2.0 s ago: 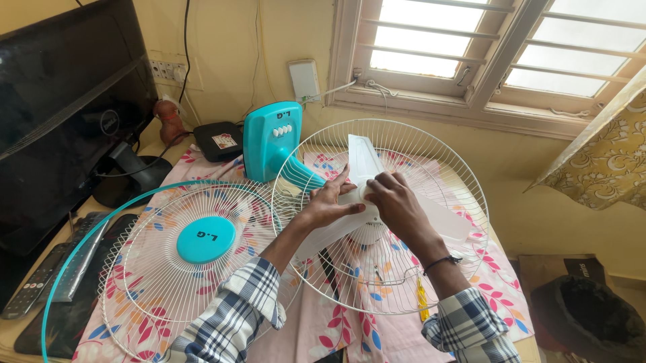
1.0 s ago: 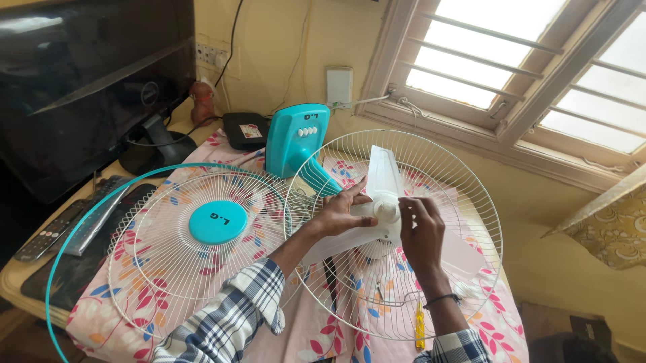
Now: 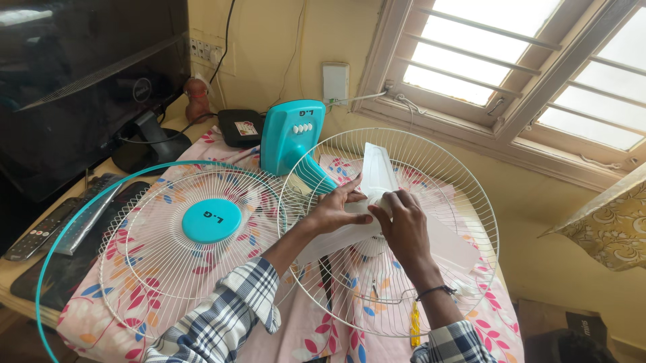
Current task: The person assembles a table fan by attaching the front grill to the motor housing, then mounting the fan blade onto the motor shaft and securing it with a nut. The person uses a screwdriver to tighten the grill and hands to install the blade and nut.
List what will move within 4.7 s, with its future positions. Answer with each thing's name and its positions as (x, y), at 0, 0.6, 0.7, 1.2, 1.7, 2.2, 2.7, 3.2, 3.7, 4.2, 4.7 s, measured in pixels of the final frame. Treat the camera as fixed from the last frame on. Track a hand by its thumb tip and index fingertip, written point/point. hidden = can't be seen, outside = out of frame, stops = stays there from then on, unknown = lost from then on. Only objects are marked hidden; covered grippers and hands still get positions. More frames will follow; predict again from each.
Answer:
right hand: (371, 206)/(382, 199) (396, 201)/(391, 188) (398, 200)/(395, 191) (366, 203)/(392, 206) (367, 208)/(382, 205) (368, 207)/(386, 202) (367, 210)/(371, 200) (370, 205)/(382, 203) (363, 210)/(370, 207) (388, 198)/(388, 191) (363, 208)/(377, 207)

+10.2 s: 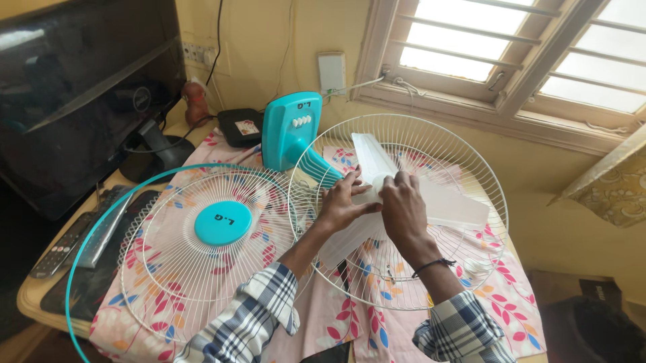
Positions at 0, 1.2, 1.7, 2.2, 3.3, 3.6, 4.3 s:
left hand: (383, 209)/(356, 168) (357, 258)/(344, 218) (357, 265)/(349, 233) (353, 263)/(350, 234) (349, 259)/(347, 232) (348, 260)/(347, 234) (353, 271)/(344, 237)
right hand: (380, 198)/(386, 188) (376, 185)/(395, 184) (377, 187)/(390, 183) (378, 190)/(388, 184) (379, 195)/(386, 185) (383, 194)/(382, 185) (390, 204)/(380, 195)

